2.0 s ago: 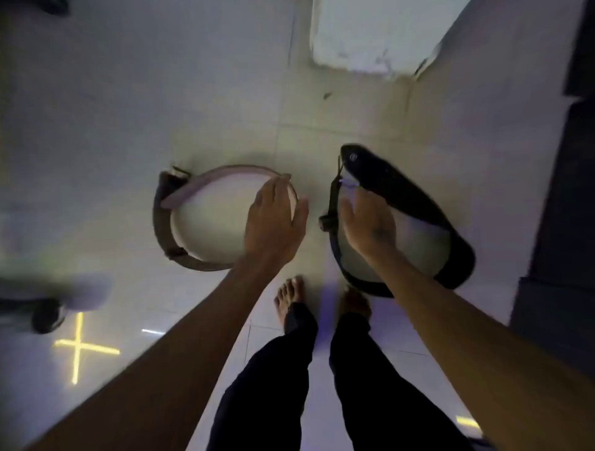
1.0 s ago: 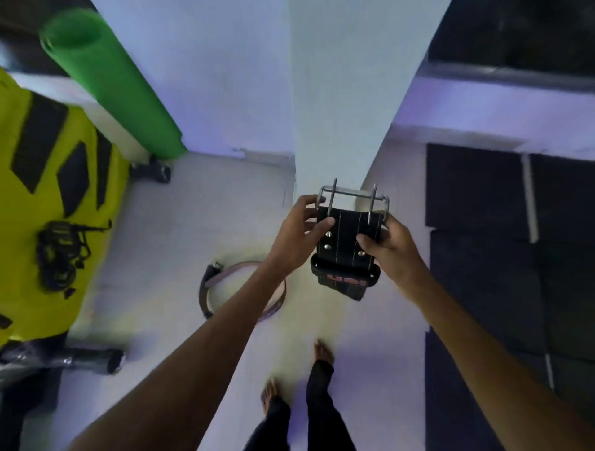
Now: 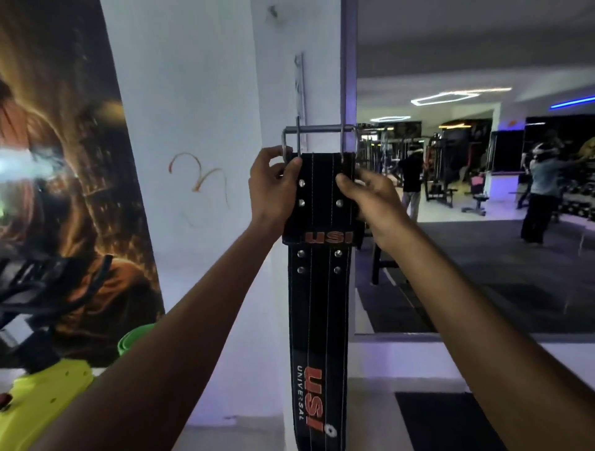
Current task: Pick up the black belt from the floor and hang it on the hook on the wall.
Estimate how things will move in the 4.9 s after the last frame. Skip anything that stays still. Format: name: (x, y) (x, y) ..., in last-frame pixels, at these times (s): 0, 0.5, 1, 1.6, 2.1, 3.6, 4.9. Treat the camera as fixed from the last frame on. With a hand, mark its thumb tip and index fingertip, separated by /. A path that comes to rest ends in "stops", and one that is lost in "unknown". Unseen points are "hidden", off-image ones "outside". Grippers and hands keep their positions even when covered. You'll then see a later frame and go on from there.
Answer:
black USI weightlifting belt: (319, 349) (313, 324) (305, 326) (300, 329) (295, 314) (298, 313) (344, 302)
left hand: (295, 161)/(290, 155) (276, 118)/(269, 113) (274, 120)/(268, 116) (266, 128)/(260, 124) (268, 126)/(264, 124) (294, 305)/(298, 294) (314, 153)/(300, 138)
right hand: (338, 179)/(335, 174) (325, 205)/(324, 198) (309, 291)/(326, 308) (299, 318)/(310, 327) (309, 111)/(310, 123) (310, 105)/(312, 106) (343, 147)/(352, 133)

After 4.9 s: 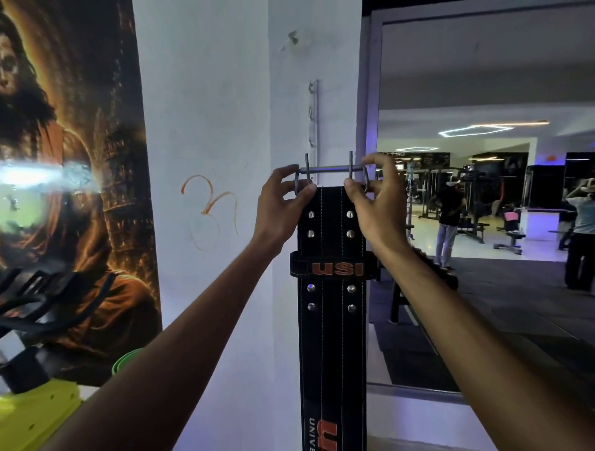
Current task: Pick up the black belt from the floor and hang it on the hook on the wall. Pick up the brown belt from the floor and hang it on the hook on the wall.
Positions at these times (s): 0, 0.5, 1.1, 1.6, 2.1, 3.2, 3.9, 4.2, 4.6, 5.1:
black USI weightlifting belt: (333, 381) (299, 294) (302, 256) (308, 262) (306, 271) stops
left hand: (312, 185)/(298, 167) (294, 180)/(293, 178) (298, 172)/(294, 160) (302, 179)/(296, 169) (289, 215)/(279, 202) outside outside outside outside outside
right hand: (347, 180)/(358, 164) (320, 175)/(320, 173) (319, 169)/(321, 165) (320, 178)/(331, 174) (312, 218)/(312, 207) outside outside outside outside outside

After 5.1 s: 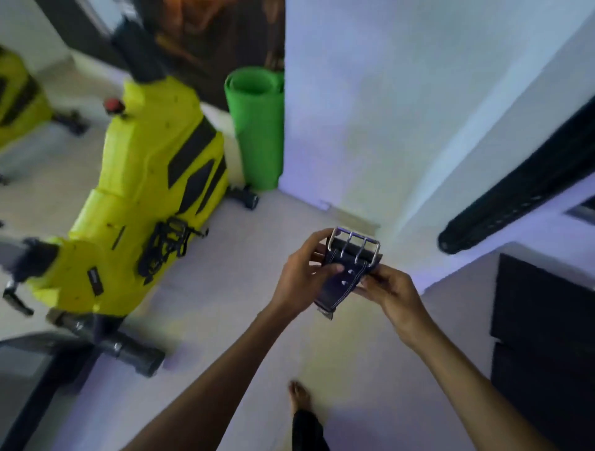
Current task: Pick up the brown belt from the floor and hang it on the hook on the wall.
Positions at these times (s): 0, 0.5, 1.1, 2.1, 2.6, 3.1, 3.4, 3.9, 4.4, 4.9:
brown and black Rishi Fitness belt: (337, 288) outside hidden hidden hidden hidden hidden hidden hidden hidden

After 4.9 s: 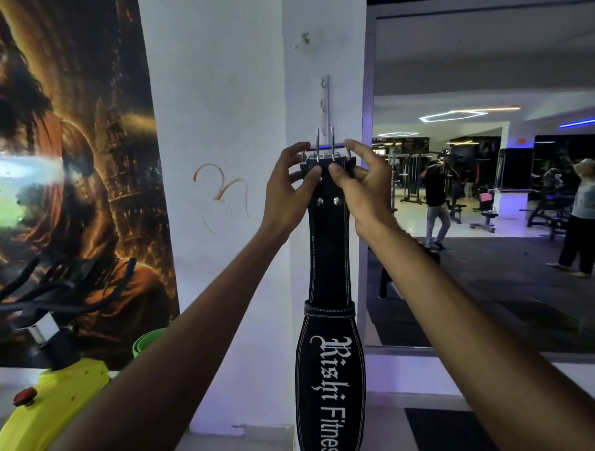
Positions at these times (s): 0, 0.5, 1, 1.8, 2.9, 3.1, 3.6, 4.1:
brown and black Rishi Fitness belt: (330, 377) (365, 353) (364, 306) (339, 240) (319, 223) stops
left hand: (315, 168)/(309, 149) (347, 172)/(350, 154) (351, 159)/(338, 137) (331, 143)/(320, 128) (317, 115)/(309, 108) (319, 120)/(314, 117) (319, 114)/(317, 121) (317, 138)/(315, 132)
right hand: (332, 168)/(343, 142) (366, 170)/(381, 143) (357, 156)/(373, 132) (337, 141)/(346, 124) (323, 114)/(333, 105) (323, 116)/(331, 109) (324, 111)/(330, 119) (327, 139)/(333, 129)

